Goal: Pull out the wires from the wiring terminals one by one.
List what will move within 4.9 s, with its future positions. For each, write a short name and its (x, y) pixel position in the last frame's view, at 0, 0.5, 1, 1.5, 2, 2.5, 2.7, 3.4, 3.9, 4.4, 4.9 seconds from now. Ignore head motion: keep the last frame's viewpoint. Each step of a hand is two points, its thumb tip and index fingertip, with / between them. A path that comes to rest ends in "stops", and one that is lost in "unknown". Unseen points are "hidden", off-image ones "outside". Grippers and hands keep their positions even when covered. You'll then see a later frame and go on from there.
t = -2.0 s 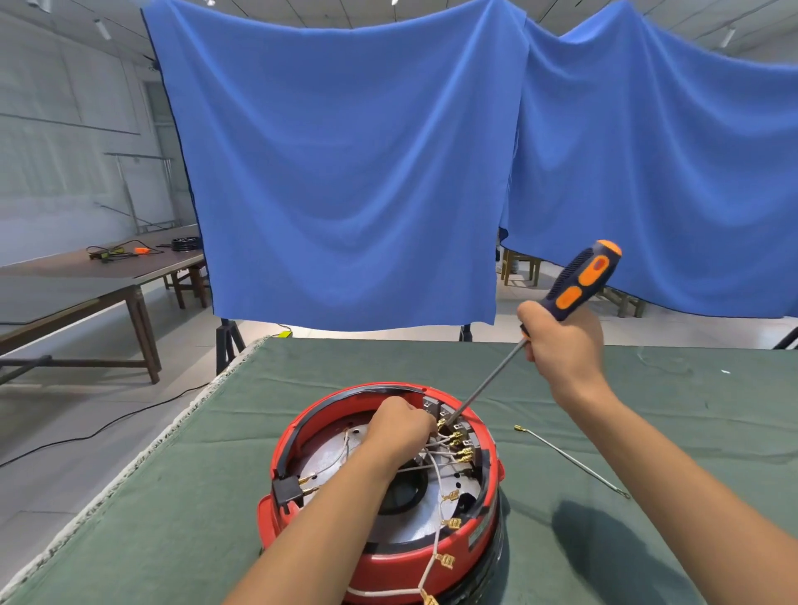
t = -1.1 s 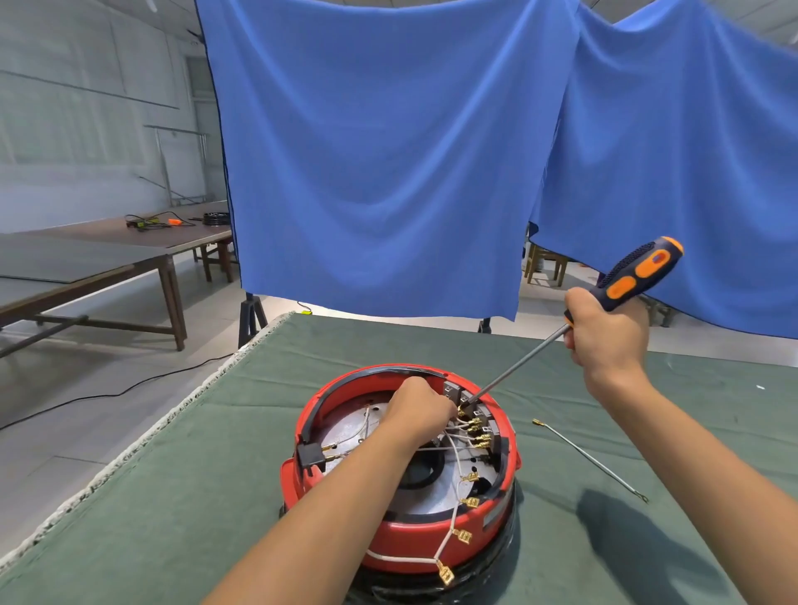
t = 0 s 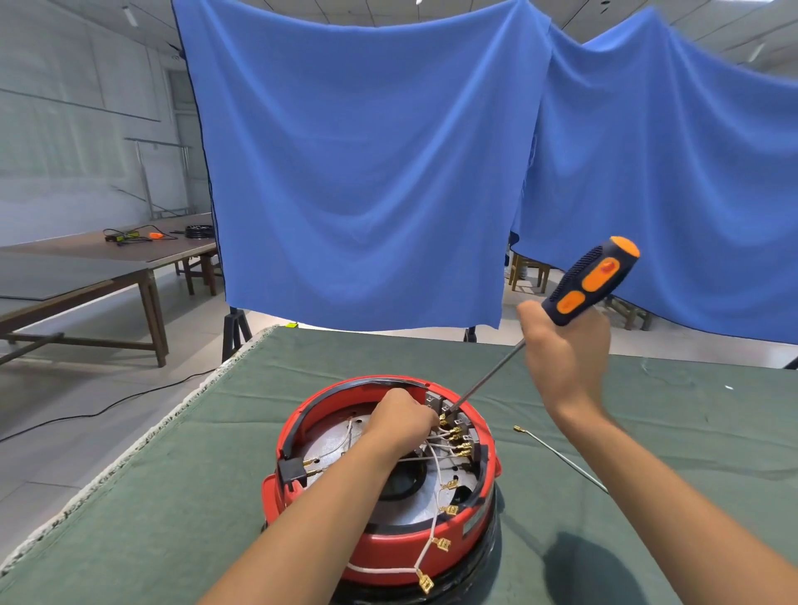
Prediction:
screwdriver with navy and orange handle: (542, 324) (561, 332) (549, 339) (568, 342) (499, 355) (525, 319) (546, 323) (536, 350) (553, 353) (570, 345) (546, 349)
left hand: (433, 416)/(427, 431) (430, 417)/(424, 429) (431, 413)/(427, 427) (429, 416)/(424, 428) (430, 412)/(427, 420) (428, 413)/(423, 424) (429, 414)/(426, 423) (430, 414)/(421, 422) (433, 419)/(427, 429) (429, 421)/(434, 413) (413, 415)/(432, 419)
right hand: (528, 313)/(545, 335) (551, 318)/(557, 336) (536, 326)/(553, 351) (557, 325)/(556, 346) (482, 339)/(509, 365) (511, 306)/(535, 327) (536, 309)/(548, 333) (517, 334)/(542, 362) (542, 338)/(545, 360) (551, 332)/(568, 358) (529, 336)/(560, 361)

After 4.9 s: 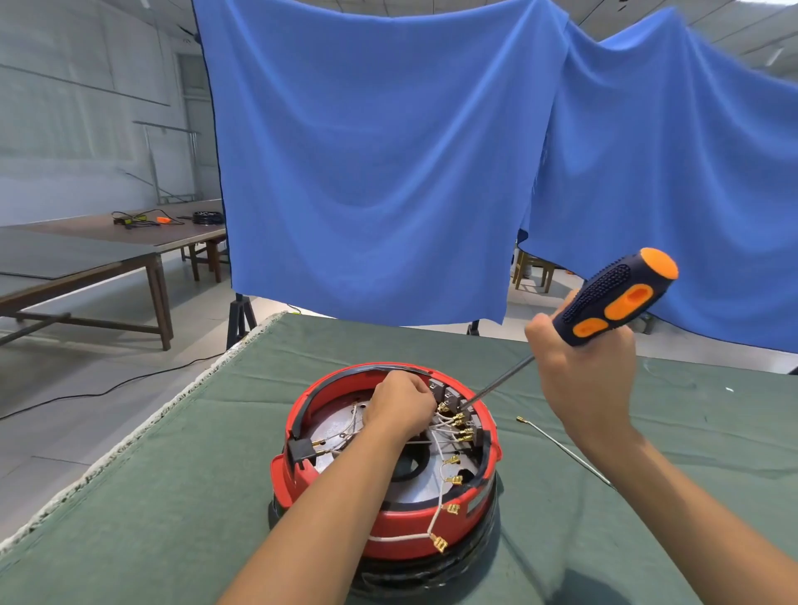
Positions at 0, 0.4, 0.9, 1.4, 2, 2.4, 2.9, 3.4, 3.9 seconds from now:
screwdriver with navy and orange handle: (555, 338) (540, 329) (538, 339) (555, 344) (558, 336) (569, 336) (536, 312) (567, 332) (540, 308)
red and black round cooker base: (387, 470) (378, 472) (379, 454) stops
left hand: (419, 401)/(439, 406) (428, 405)/(440, 413) (421, 397)/(420, 402) (429, 399)/(436, 406) (431, 399)/(424, 404) (432, 400)/(436, 402) stops
right hand: (539, 325)/(569, 349) (521, 318)/(556, 342) (522, 321)/(535, 344) (538, 325)/(542, 346) (547, 321)/(565, 347) (555, 321)/(565, 349) (524, 301)/(544, 321) (554, 318)/(560, 345) (530, 292)/(541, 312)

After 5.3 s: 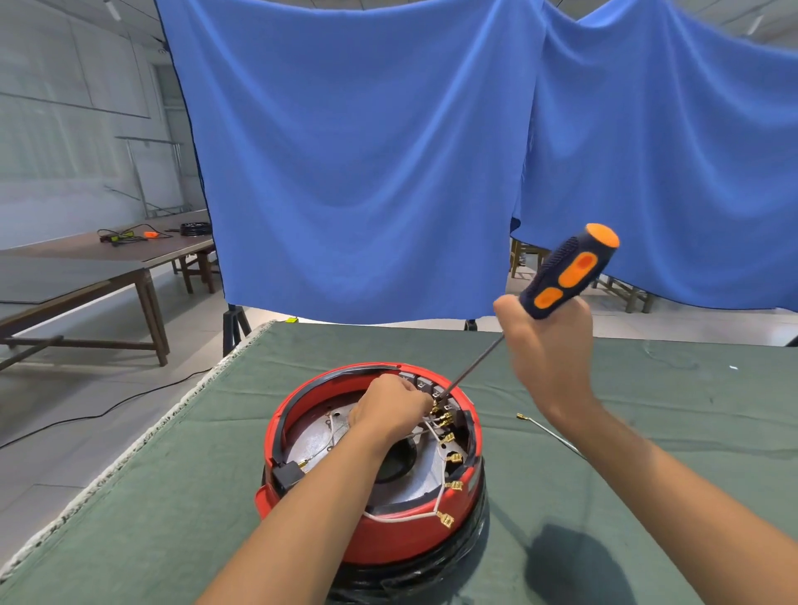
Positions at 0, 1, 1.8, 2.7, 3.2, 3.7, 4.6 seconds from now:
screwdriver with navy and orange handle: (521, 316) (510, 328) (520, 298) (561, 336) (555, 351) (589, 315) (549, 422)
red and black round cooker base: (374, 472) (374, 472) (372, 472) (372, 477) (371, 487) (373, 475) (366, 486)
short white wire with hooked end and brass connectors: hidden hidden hidden hidden hidden (468, 332) (528, 432)
left hand: (423, 402)/(421, 411) (422, 403)/(416, 412) (416, 406)/(407, 410) (409, 409)/(422, 406) (419, 362)/(420, 362) (435, 311)/(435, 318) (434, 378)/(447, 378)
right hand: (505, 305)/(535, 329) (492, 311)/(526, 336) (503, 284)/(524, 307) (543, 320)/(562, 350) (540, 332)/(555, 361) (549, 300)/(553, 287) (540, 437)/(534, 417)

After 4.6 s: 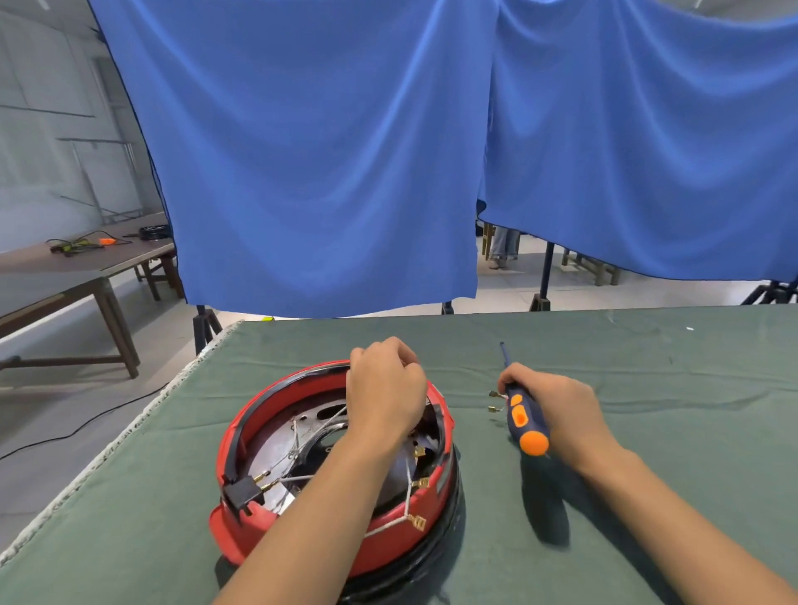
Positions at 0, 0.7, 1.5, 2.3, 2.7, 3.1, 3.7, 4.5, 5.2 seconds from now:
screwdriver with navy and orange handle: (517, 397) (562, 332) (555, 320) (508, 352) (503, 355) (502, 309) (519, 307) (531, 305) (482, 318)
red and black round cooker base: (337, 478) (338, 475) (348, 461) stops
left hand: (401, 363)/(415, 363) (439, 384)/(421, 391) (402, 382)/(402, 402) (410, 399)/(413, 408) stops
right hand: (510, 412)/(503, 393) (535, 310)/(539, 321) (527, 303)/(554, 330) (479, 331)/(506, 356) (473, 338)/(499, 356) (483, 301)/(521, 317) (496, 300)/(523, 324) (507, 297)/(518, 313) (462, 308)/(490, 332)

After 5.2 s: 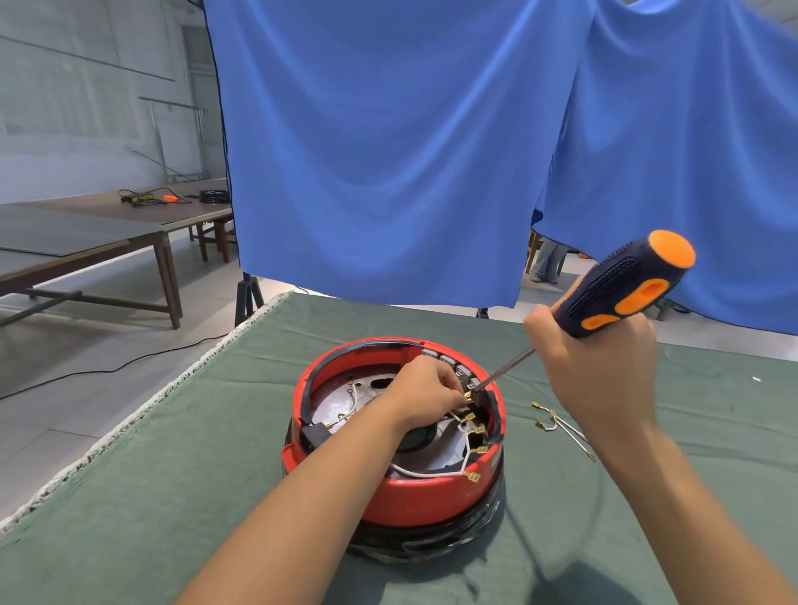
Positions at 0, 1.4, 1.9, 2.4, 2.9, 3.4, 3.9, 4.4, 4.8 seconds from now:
screwdriver with navy and orange handle: (561, 327) (585, 334) (566, 305) (587, 332) (503, 329) (570, 299) (616, 345) (637, 330) (564, 335)
short white wire with brass connectors: hidden hidden hidden hidden hidden hidden (455, 401) (461, 371) (493, 324)
left hand: (462, 397)/(462, 400) (466, 394)/(463, 401) (463, 395)/(464, 403) (462, 395)/(461, 403) (462, 394)/(462, 406) (460, 396)/(459, 407) (452, 390)/(453, 397) (463, 361)/(468, 363) (475, 311)/(477, 311)
right hand: (542, 313)/(567, 342) (562, 316)/(581, 342) (545, 297)/(581, 319) (564, 315)/(596, 342) (490, 322)/(517, 333) (549, 290)/(579, 312) (590, 328)/(605, 357) (603, 298)/(618, 322) (529, 331)/(536, 320)

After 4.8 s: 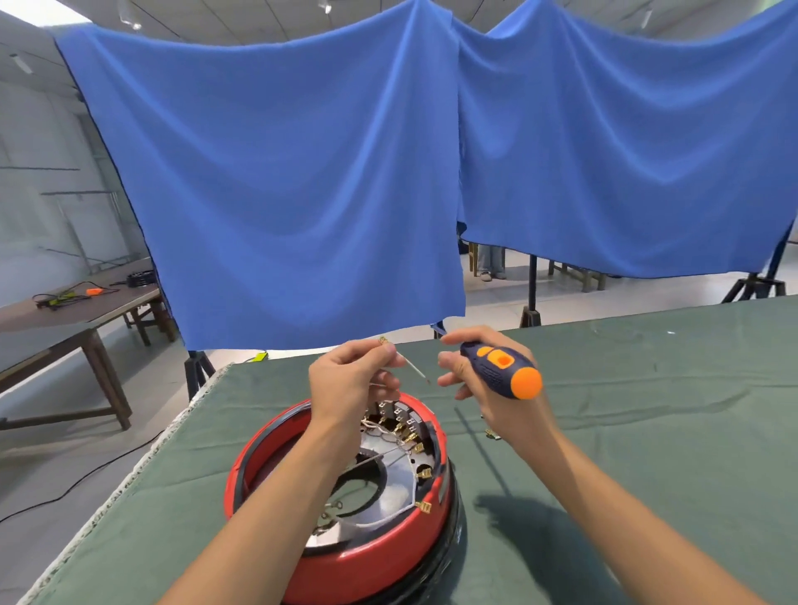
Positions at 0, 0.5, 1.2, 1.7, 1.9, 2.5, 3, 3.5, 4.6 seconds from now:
screwdriver with navy and orange handle: (471, 352) (457, 368) (507, 422) (507, 376) (519, 352) (515, 345) (473, 373) (480, 346) (456, 360)
short white wire with brass connectors: (405, 359) (430, 386) (487, 429) (505, 433) (505, 433) (505, 433) (505, 433) (505, 433) hidden
left hand: (391, 348)/(393, 348) (423, 371)/(422, 373) (385, 406)/(399, 406) (393, 437)/(406, 441) (406, 441)/(410, 441) (382, 423)/(389, 430) (389, 423)/(401, 433) (387, 419)/(392, 433) (394, 424)/(396, 433)
right hand: (441, 356)/(443, 345) (431, 383)/(437, 371) (501, 432)/(486, 418) (474, 372)/(487, 386) (483, 331)/(486, 356) (487, 323)/(510, 356) (449, 356)/(474, 375) (461, 338)/(479, 358) (439, 345)/(464, 365)

